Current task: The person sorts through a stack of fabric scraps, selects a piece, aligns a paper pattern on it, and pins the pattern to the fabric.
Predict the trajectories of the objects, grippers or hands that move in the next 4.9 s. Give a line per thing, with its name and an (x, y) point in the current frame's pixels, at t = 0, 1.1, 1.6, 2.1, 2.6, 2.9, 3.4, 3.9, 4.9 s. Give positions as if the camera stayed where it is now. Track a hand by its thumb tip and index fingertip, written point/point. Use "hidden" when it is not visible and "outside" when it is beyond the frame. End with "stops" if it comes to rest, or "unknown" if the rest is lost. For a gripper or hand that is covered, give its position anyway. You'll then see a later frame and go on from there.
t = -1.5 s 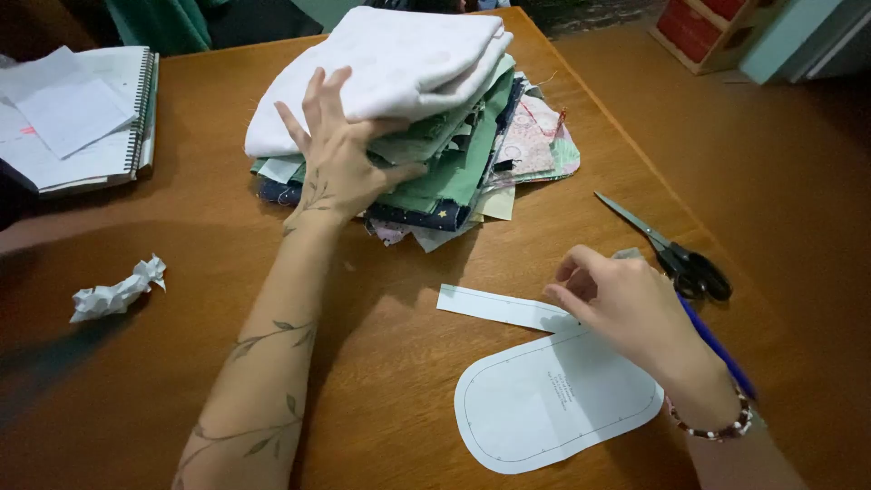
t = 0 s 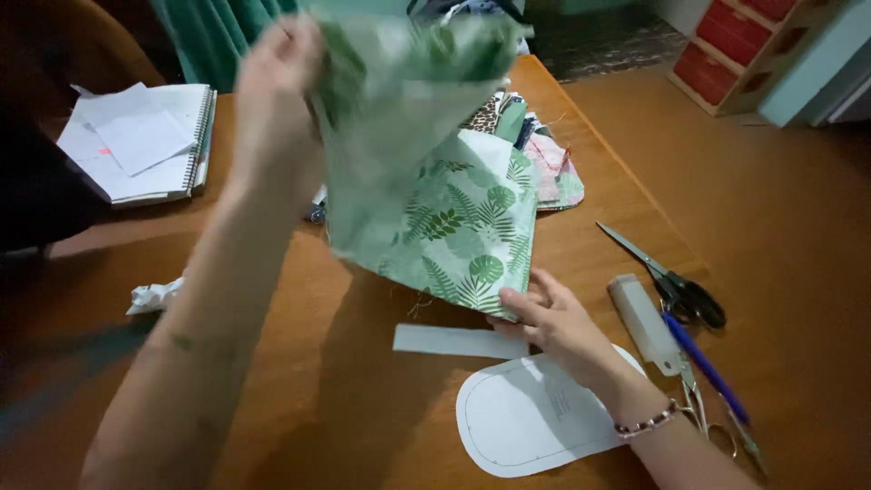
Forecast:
pale pink folded fabric: hidden (396, 112) (396, 112) (363, 105) (350, 101) (337, 126) (337, 112) (321, 110) (285, 198)
pale green leaf-print fabric: (429, 170) hidden (417, 96) (405, 91) (379, 65) (384, 102) (386, 82) (361, 79) (309, 198)
green monstera-print fabric: hidden hidden hidden (398, 137) (398, 137) (398, 137) (398, 137) (456, 124) (451, 115)
bunch of leopard and cow print fabrics: (487, 116) (487, 116) (487, 116) (487, 116) (487, 116) (487, 116) (439, 137) (523, 129) (524, 103)
plain green fabric: (510, 120) (510, 120) (510, 120) (510, 120) (510, 120) (510, 120) (455, 194) (553, 177) (513, 196)
navy star and moon fabric: (397, 232) (397, 232) (397, 232) (397, 232) (397, 232) (397, 232) (397, 232) (496, 227) (503, 235)
bunch of scraps with turquoise print: (551, 177) (551, 177) (551, 177) (551, 177) (551, 177) (551, 177) (551, 177) (577, 135) (584, 134)
right hand: (503, 294)/(508, 273) (577, 268)/(549, 272) (538, 303)/(523, 304) (503, 331)/(500, 331) (493, 330)/(492, 330) (482, 302)/(479, 301) (357, 225)/(348, 196) (497, 213)/(471, 204) (501, 144)/(527, 141)

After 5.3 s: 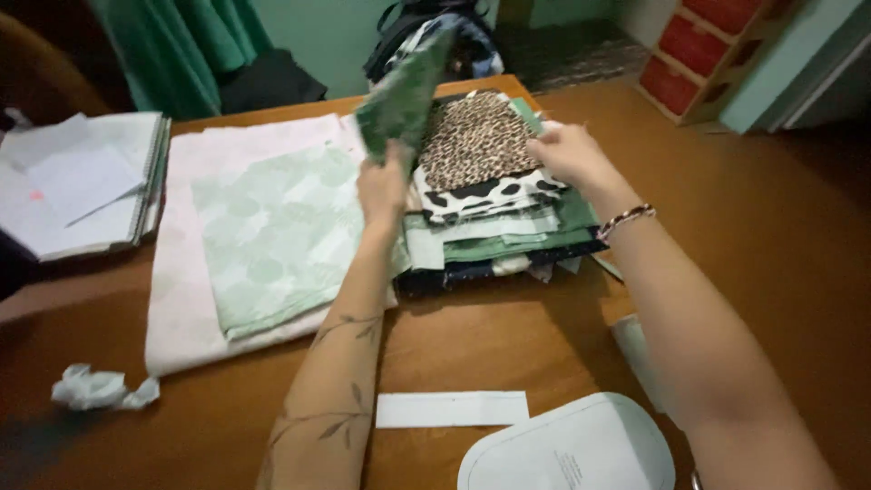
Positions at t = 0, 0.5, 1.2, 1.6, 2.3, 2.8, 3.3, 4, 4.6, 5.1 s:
green monstera-print fabric: (406, 95) (386, 107) (401, 112) (414, 126) (407, 121) (385, 113) (366, 96) (458, 152) (441, 154) (432, 142)
bunch of leopard and cow print fabrics: (476, 152) (474, 155) (477, 159) (483, 154) (474, 154) (470, 150) (494, 70) (181, 50) (282, 200) (258, 204)
left hand: (391, 142)/(373, 158) (376, 147)/(363, 170) (400, 135)/(372, 155) (421, 152)/(418, 133) (392, 141)/(392, 136) (364, 140)/(350, 150) (348, 124)/(349, 125) (477, 207)/(478, 174) (487, 214)/(487, 176) (475, 196)/(476, 165)
right hand: (525, 146)/(534, 144) (498, 152)/(523, 147) (518, 157)/(552, 151) (523, 166)/(552, 153) (493, 149)/(532, 139) (489, 137)/(505, 149) (543, 31)/(565, 19) (240, 24)/(237, 30) (324, 195)/(362, 182) (302, 189)/(349, 168)

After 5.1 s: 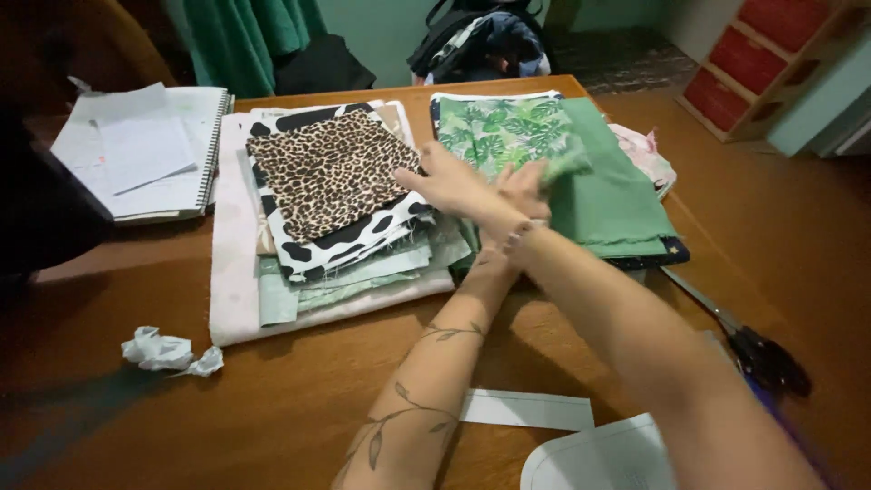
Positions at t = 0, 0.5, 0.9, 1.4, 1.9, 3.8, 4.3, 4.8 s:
green monstera-print fabric: (506, 136) (489, 140) (531, 142) (523, 145) (458, 152) (524, 169) (551, 140) (513, 191)
plain green fabric: (599, 191) (587, 182) (630, 170) (638, 163) (537, 117) (517, 235) (622, 158) (579, 89)
navy star and moon fabric: (646, 256) (646, 256) (646, 256) (646, 256) (622, 205) hidden (346, 195) (350, 201)
left hand: (539, 196)/(544, 164) (510, 157)/(479, 114) (618, 227)/(603, 149) (579, 214)/(574, 197) (516, 144)/(478, 160) (600, 192)/(584, 195) (585, 189)/(572, 189) (560, 135)/(556, 124)
right hand: (380, 172)/(419, 156) (625, 263)/(621, 221) (634, 167)/(620, 158) (663, 214)/(680, 203) (639, 208)/(657, 225) unknown

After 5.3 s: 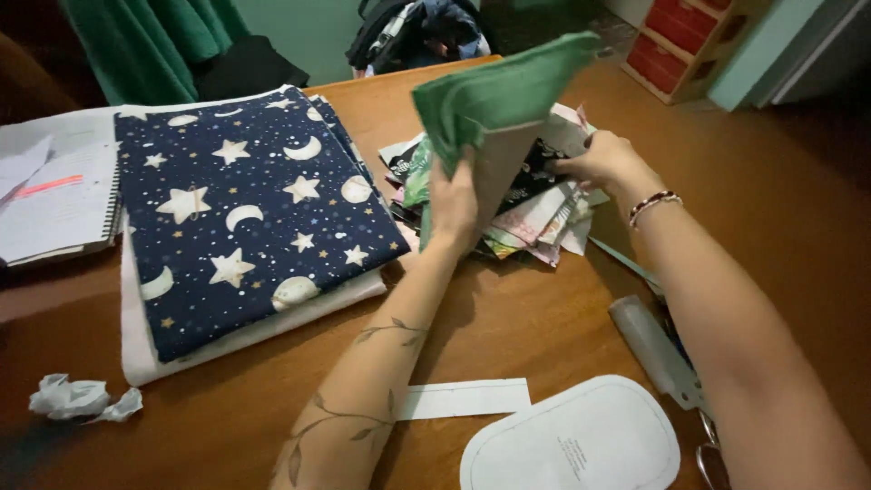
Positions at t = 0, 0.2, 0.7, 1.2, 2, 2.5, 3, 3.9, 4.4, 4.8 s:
green monstera-print fabric: (419, 170) (410, 189) (403, 191) (445, 146) (447, 152) (434, 172) stops
plain green fabric: (497, 102) (480, 106) (470, 111) (534, 145) (549, 150) (532, 166) stops
bunch of scraps with turquoise print: (538, 211) (536, 211) (537, 175) (537, 230) hidden hidden (214, 178) (126, 195) (135, 188) (123, 169)
black turtle-print fabric: (533, 170) (530, 174) (527, 154) (384, 178) hidden hidden hidden hidden hidden hidden
green and orange palm-print fabric: (501, 248) (494, 248) hidden hidden hidden hidden hidden (247, 303) (254, 301) (237, 289)
left hand: (482, 143)/(458, 139) (451, 150)/(444, 156) (454, 133)/(427, 165) (514, 228)/(502, 198) (528, 214)/(539, 195) (360, 121)/(377, 116) (90, 133)/(188, 129) (136, 169)/(185, 162) (142, 178)/(175, 156) (137, 185)/(184, 157)
right hand: (549, 172)/(584, 150) (565, 171)/(600, 166) (536, 146)/(548, 160) (507, 157)/(516, 150) unknown

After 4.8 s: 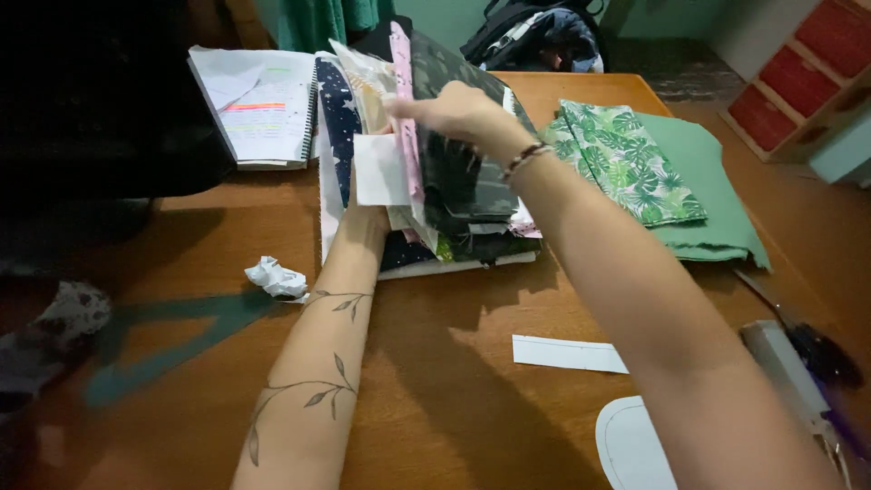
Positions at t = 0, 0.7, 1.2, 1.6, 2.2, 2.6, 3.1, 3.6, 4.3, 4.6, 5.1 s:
bunch of scraps with turquoise print: (374, 109) (389, 117) (384, 105) (409, 159) (433, 163) (426, 165) (432, 162) (439, 138) (418, 134) (435, 129) (428, 133)
bunch of pink floral and camouflage scraps: (449, 143) (455, 150) (446, 145) (505, 129) (659, 175) (637, 171) (605, 173) stops
camouflage fabric piece: hidden hidden hidden (473, 222) (481, 162) (474, 164) (481, 160) (639, 153) (665, 192) stops
black turtle-print fabric: hidden hidden hidden hidden hidden hidden hidden (500, 202) (443, 230) (451, 225) (441, 226)
green and orange palm-print fabric: (425, 231) (424, 231) (399, 178) (399, 179) (402, 179) (397, 184) (410, 181) (389, 179) (493, 121) (542, 94) (355, 156)
left hand: (380, 124)/(413, 110) (371, 120)/(415, 101) (393, 124)/(424, 105) (422, 146)/(429, 122) (422, 131)/(422, 117) (419, 148)/(413, 129) (437, 159)/(424, 121) (396, 115)/(392, 108) (316, 130)/(374, 115) (345, 131)/(381, 120) (342, 124)/(379, 104)
right hand: (389, 108)/(448, 110) (410, 118)/(453, 109) (413, 145)/(425, 134) (537, 107)/(527, 103) (706, 189)/(706, 169) (692, 186)/(698, 161) (433, 149)/(474, 105) (650, 131)/(661, 128) (439, 152)/(447, 156) (517, 104)/(503, 137) (421, 207)/(403, 161)

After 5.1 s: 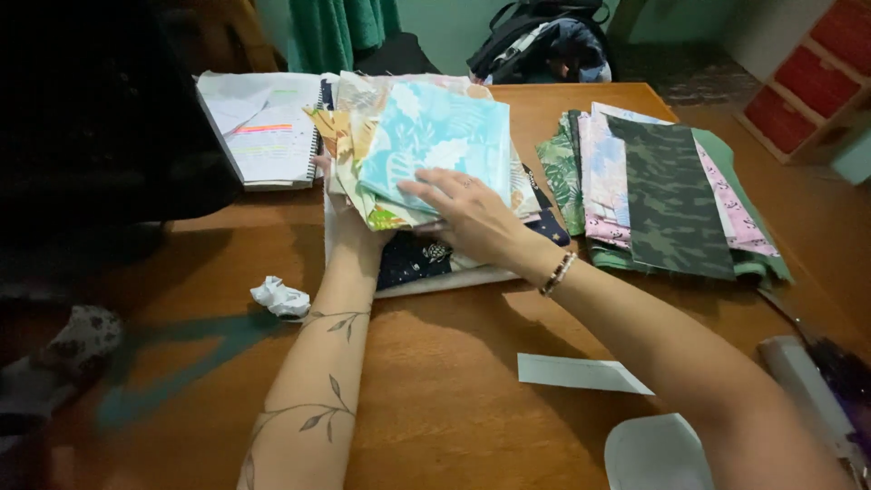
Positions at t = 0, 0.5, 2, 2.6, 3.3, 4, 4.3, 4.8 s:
bunch of scraps with turquoise print: (425, 152) (419, 136) (493, 175) (490, 203) stops
black turtle-print fabric: (429, 252) (423, 239) outside stops
green and orange palm-print fabric: (354, 177) (350, 133) (360, 176) (366, 169) (573, 260) (589, 482) outside outside
left hand: (339, 148)/(376, 126) (399, 198)/(393, 181) (474, 221)/(469, 208) (464, 233)/(460, 187) (535, 178)/(511, 180) outside/(584, 486) outside (359, 372)/(357, 330)
right hand: (420, 226)/(401, 181) (445, 167)/(413, 144) (673, 483)/(663, 474) outside outside/(671, 454) outside/(650, 462) (851, 394)/(834, 437) (710, 380)/(696, 381)

